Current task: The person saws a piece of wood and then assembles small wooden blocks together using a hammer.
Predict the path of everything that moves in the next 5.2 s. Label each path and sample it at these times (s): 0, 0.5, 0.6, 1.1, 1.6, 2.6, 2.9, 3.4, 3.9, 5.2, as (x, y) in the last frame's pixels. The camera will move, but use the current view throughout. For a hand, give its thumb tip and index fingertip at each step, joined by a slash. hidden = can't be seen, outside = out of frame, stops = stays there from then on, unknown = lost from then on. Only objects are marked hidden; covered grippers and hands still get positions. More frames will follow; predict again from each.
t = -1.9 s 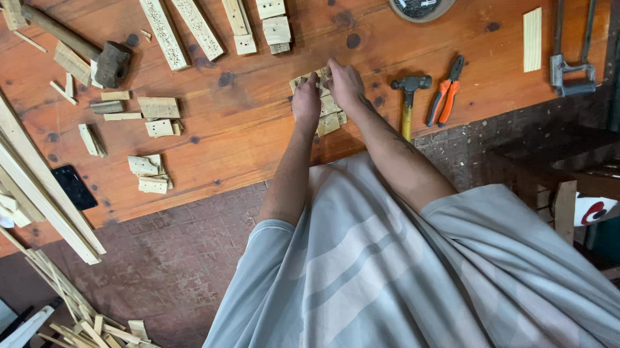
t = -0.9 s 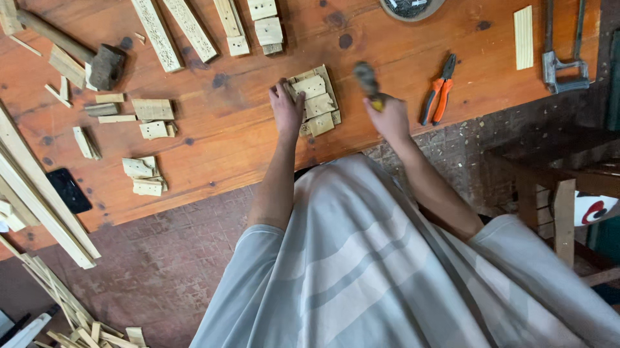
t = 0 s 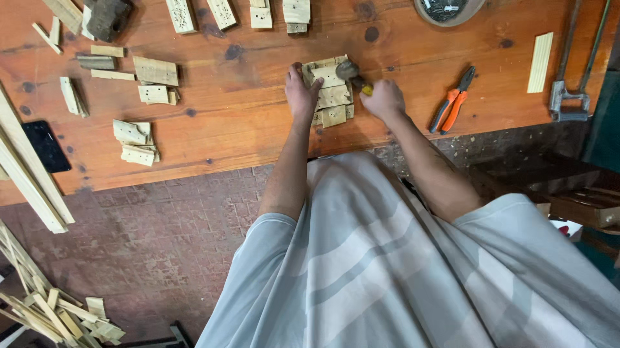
yellow-handled hammer: (358, 81) (379, 75) (400, 80) (418, 87) stops
left hand: (322, 78)/(299, 66) (321, 82)/(302, 63) (323, 84)/(321, 63) (329, 86)/(335, 75) (334, 101)/(333, 79) (319, 115)/(311, 100) (314, 98)/(304, 82) (317, 87)/(312, 65) (317, 87)/(314, 65) (316, 89)/(302, 65)
right hand: (361, 91)/(374, 94) (371, 87)/(384, 97) (391, 89)/(402, 100) (410, 94)/(428, 93) outside outside (370, 67)/(373, 68) (325, 78)/(324, 68) (318, 80)/(320, 83) (386, 81)/(400, 76)

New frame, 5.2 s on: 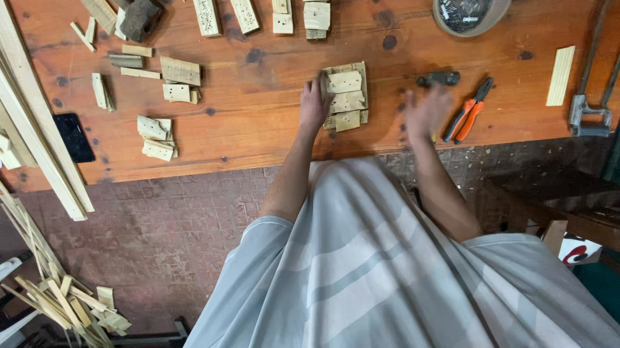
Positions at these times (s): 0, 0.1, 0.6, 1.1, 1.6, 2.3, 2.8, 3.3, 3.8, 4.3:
yellow-handled hammer: (438, 89) (438, 89) (402, 85) (351, 88) (350, 88) (435, 88) (424, 89) stops
left hand: (333, 96)/(321, 71) (331, 96)/(316, 76) (335, 123)/(335, 107) (343, 124)/(341, 104) (343, 124)/(341, 104) (336, 96)/(334, 81) (362, 112)/(318, 96) (342, 130)/(328, 82) (342, 93)/(334, 76) (342, 93)/(334, 75)
right hand: (404, 90)/(418, 86) (419, 107)/(445, 104) (391, 100)/(407, 99) (364, 100)/(373, 98) (365, 100)/(373, 98) (428, 102)/(440, 110) (417, 113)/(434, 107) (370, 92)/(374, 77) (354, 84)/(357, 68) (355, 84)/(360, 71)

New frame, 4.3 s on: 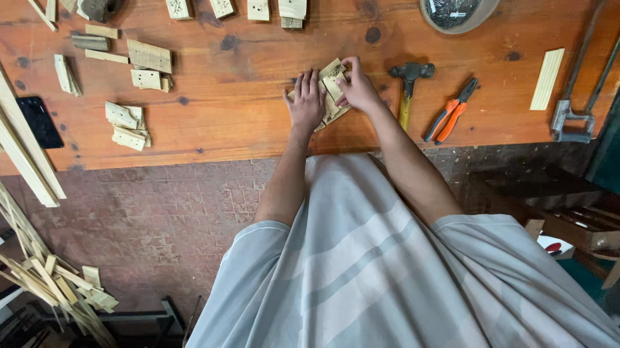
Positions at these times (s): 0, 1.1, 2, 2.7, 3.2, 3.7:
right hand: (337, 81)/(342, 67) (336, 80)/(350, 71) (334, 81)/(350, 73) (372, 75)/(381, 76) (346, 86)/(354, 71) (348, 86)/(355, 75)

